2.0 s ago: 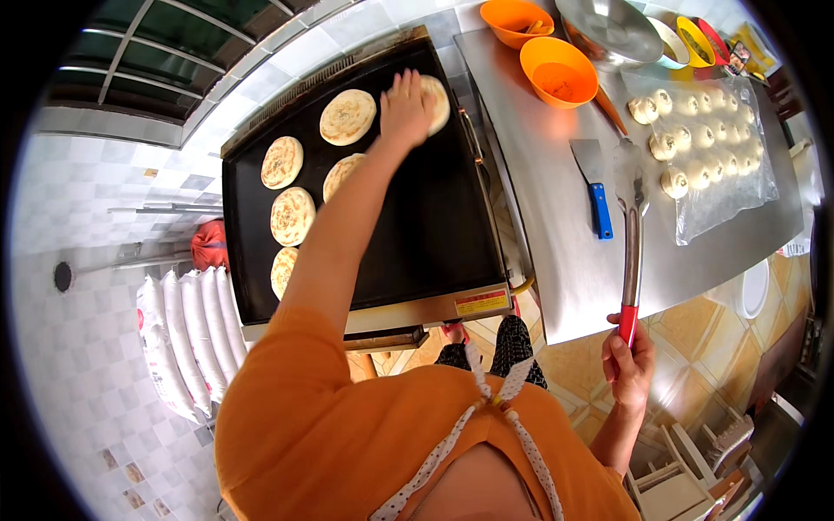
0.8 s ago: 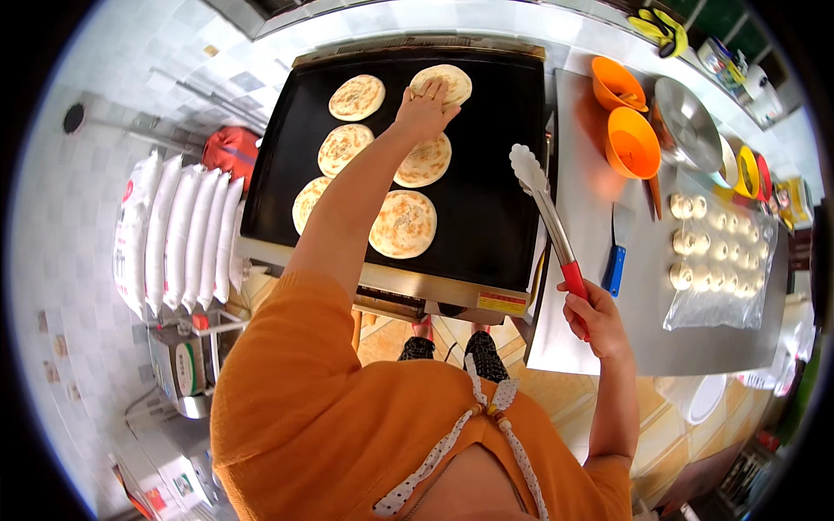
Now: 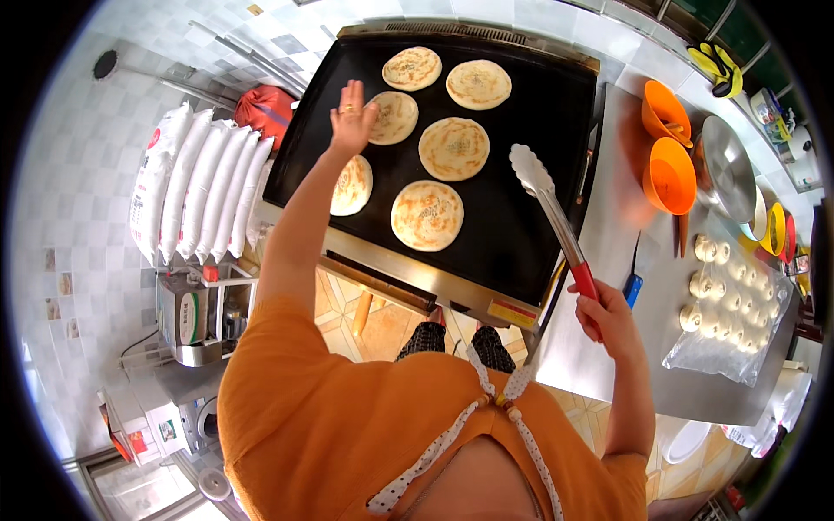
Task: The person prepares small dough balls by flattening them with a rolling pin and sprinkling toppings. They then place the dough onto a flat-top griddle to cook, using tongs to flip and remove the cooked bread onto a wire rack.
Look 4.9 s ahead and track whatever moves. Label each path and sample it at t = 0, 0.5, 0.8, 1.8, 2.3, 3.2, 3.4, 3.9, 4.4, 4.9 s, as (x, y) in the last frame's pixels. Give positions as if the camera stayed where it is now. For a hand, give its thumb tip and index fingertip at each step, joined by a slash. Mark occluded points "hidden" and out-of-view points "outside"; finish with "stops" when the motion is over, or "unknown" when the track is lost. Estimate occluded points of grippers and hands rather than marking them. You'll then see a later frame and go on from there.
red-handled metal tongs: (555, 219) (527, 209) (480, 180) (387, 338) (526, 277) (457, 327) (470, 334) (517, 151) (479, 233) (406, 283)
round flatbread: (453, 148) (453, 148) (420, 135) (329, 315) (321, 324) stops
round flatbread: (427, 215) (427, 215) (427, 215) (427, 215) (427, 215) (373, 331) (366, 351) stops
round flatbread: (478, 85) (478, 85) (478, 85) (478, 85) (478, 85) (478, 85) (478, 85) (475, 85) (403, 199) (371, 248)
wire rack oven drawer with wooden handle: (375, 283) (375, 283) (375, 283) (366, 313) (370, 309) (364, 318) (364, 315) (363, 322) (363, 322) (353, 334)
left hand: (375, 110)/(358, 86) (337, 158)/(309, 135) (366, 299)/(344, 289) (364, 353)/(350, 342) (358, 364)/(351, 366) (360, 357)/(353, 352) (359, 360)/(351, 353) (345, 393)/(336, 393) (350, 386)/(341, 383) (349, 383)/(343, 378)
right hand: (581, 296)/(572, 291) (559, 242)/(552, 255) (526, 236)/(527, 232) (435, 367)/(441, 358) (562, 314)/(555, 321) (524, 354)/(507, 335) (528, 372)/(528, 353) (534, 169)/(523, 182) (562, 279)/(555, 259) (465, 308)/(458, 293)

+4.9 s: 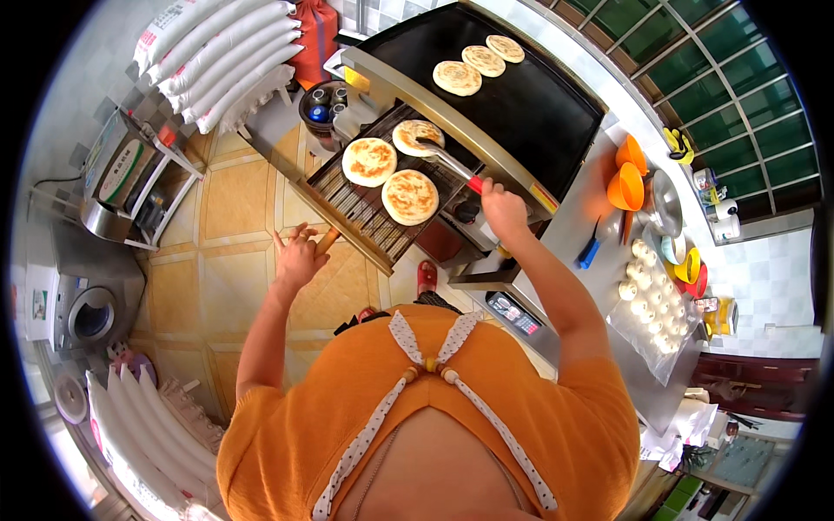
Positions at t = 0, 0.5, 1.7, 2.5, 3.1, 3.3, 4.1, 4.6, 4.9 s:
red-handled metal tongs: (452, 164) (534, 126) (482, 199) (494, 113) (511, 133) (492, 163) (528, 129) (520, 73) (552, 81)
round flatbread: (417, 137) (381, 155) stops
round flatbread: (483, 60) (483, 60) (432, 178) (417, 193) stops
round flatbread: (457, 78) (457, 78) (457, 78) (456, 79) (461, 102) (437, 130) (419, 127) stops
wire rack oven drawer with wooden handle: (386, 186) (380, 193) (378, 199) (370, 207) (377, 204) (370, 209) (369, 219) (358, 227) (367, 217)
left hand: (324, 261)/(317, 255) (316, 271)/(307, 267) (303, 281)/(294, 278) (296, 296)/(288, 292) (298, 298)/(289, 295) (294, 305)/(285, 301) (291, 314)/(283, 311) (281, 321)/(274, 321) (288, 313)/(284, 308)
right hand: (494, 200)/(494, 185) (547, 150)/(539, 161) (540, 223)/(534, 206) (518, 135)/(509, 147) (562, 177)/(563, 158) (547, 203)/(546, 182) (538, 165)/(534, 173) (525, 86)/(516, 92) (572, 115)/(565, 119)

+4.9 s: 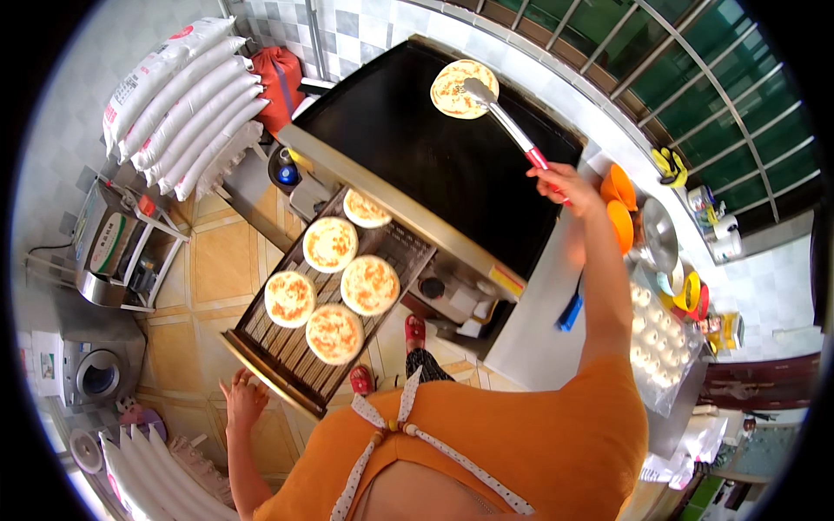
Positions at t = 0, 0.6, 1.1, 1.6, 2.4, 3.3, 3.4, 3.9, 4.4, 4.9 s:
red-handled metal tongs: (511, 129) (519, 227) (502, 160) (515, 226) (440, 275) (428, 301) (413, 294) (382, 255) (424, 284) (501, 212)
round flatbread: (366, 210) (366, 210) (366, 210) (366, 210) (366, 210) (366, 210) (366, 210) (363, 205) (373, 228) (457, 155)
round flatbread: (464, 89) (482, 192) (464, 164) (490, 185) (396, 249) (403, 246) stops
left hand: (266, 399)/(262, 395) (272, 388)/(265, 379) (272, 390)/(265, 385) stops
right hand: (538, 169)/(530, 174) (538, 267)/(546, 270) (532, 173)/(547, 178) (526, 272)/(535, 279) (483, 314)/(486, 312) (447, 331)/(461, 326) (437, 332)/(451, 328) (390, 274)/(378, 283) (458, 329)/(453, 333) (533, 250)/(538, 247)

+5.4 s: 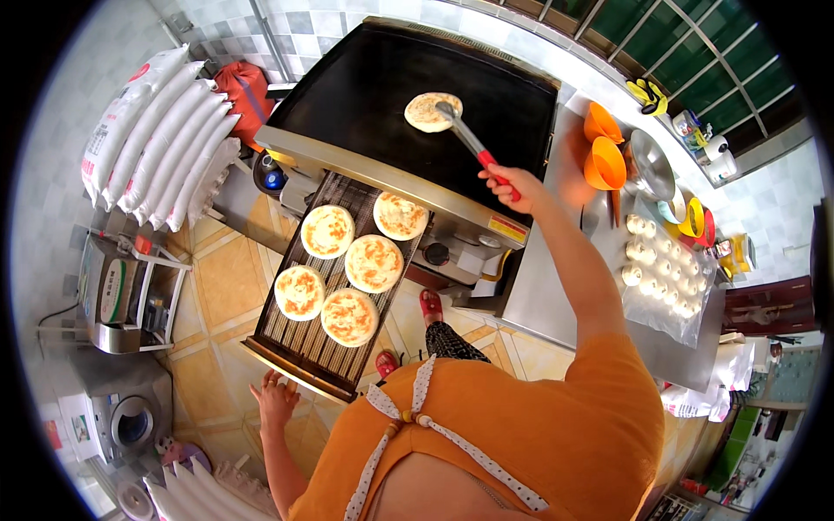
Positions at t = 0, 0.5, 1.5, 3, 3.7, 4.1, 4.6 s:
red-handled metal tongs: (472, 143) (481, 119) (525, 167) (517, 140) (498, 110) (532, 174) (415, 227)
round flatbread: (433, 112) (439, 113) (472, 131) (481, 138) (478, 135) (506, 158) (369, 219)
wire rack oven drawer with wooden handle: (336, 284) (336, 285) (335, 289) (335, 290) (334, 290) (333, 293) (319, 310)
left hand: (296, 398)/(290, 397) (298, 395)/(290, 391) (299, 393)/(293, 390) (301, 390)/(298, 380) stops
right hand: (494, 167)/(487, 177) (522, 141)/(535, 145) (554, 199)/(560, 204) (553, 162)/(567, 165) (522, 100)/(536, 97) (559, 209)/(562, 212) (454, 255)/(462, 244)

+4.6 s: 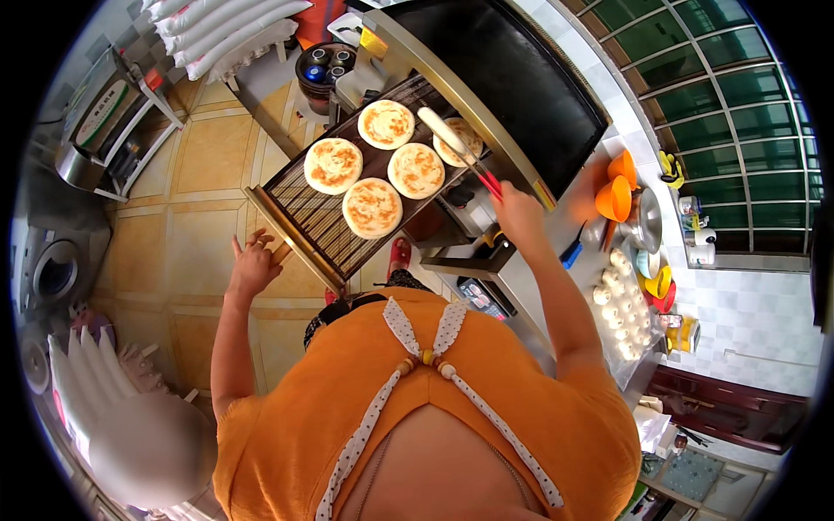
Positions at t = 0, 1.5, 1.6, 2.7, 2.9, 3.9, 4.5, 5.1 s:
red-handled metal tongs: (469, 159) (565, 276) (565, 281) (573, 261) (564, 260) stops
wire rack oven drawer with wooden handle: (366, 180) (452, 133) (455, 126) (557, 228) hidden hidden hidden hidden
clear plastic sheet: (624, 314) (624, 314) (624, 314) (624, 314) (624, 314) (613, 314) (645, 341) (632, 334)
left hand: (276, 269)/(271, 263) (420, 131)/(410, 118) (419, 131)/(410, 120) (552, 300)/(561, 286) (551, 300)/(557, 285) (569, 288)/(562, 287) (637, 335)/(637, 332) (629, 354)/(633, 347)
right hand: (496, 196)/(506, 191) (537, 316)/(540, 319) (536, 322)/(539, 325) (580, 331)/(585, 323) (598, 352)/(604, 347) (657, 326)/(662, 318) (644, 356)/(647, 352) (633, 339)/(636, 331)

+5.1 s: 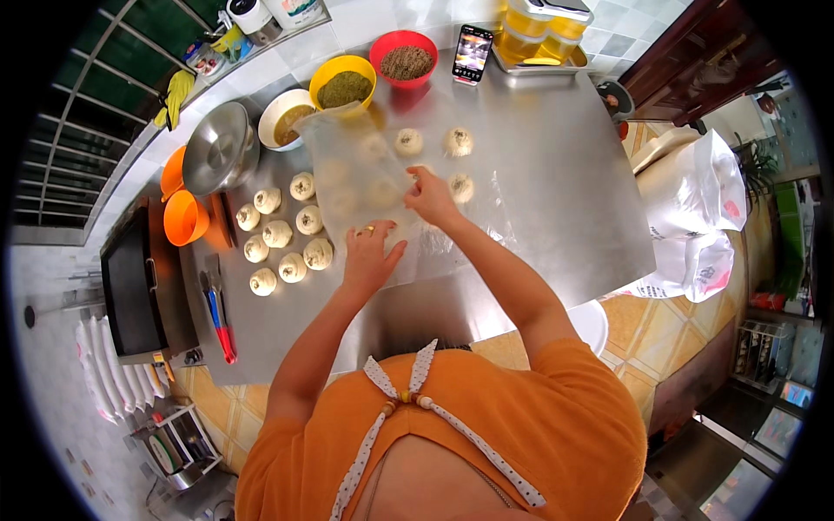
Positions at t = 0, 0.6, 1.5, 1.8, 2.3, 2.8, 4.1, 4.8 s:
left hand: (397, 244)/(391, 228) (344, 295)/(333, 279) (353, 301)/(339, 287) (356, 295)/(340, 280) (343, 282)/(333, 279) (353, 177)/(344, 152) (363, 286)/(341, 257) (326, 328)/(306, 304)
right hand: (406, 197)/(409, 173) (477, 128)/(484, 102) (469, 126)/(471, 115) (436, 185)/(440, 169) (478, 99)/(476, 79) (495, 91)/(494, 70) (442, 180)/(442, 162) (421, 237)/(425, 215)

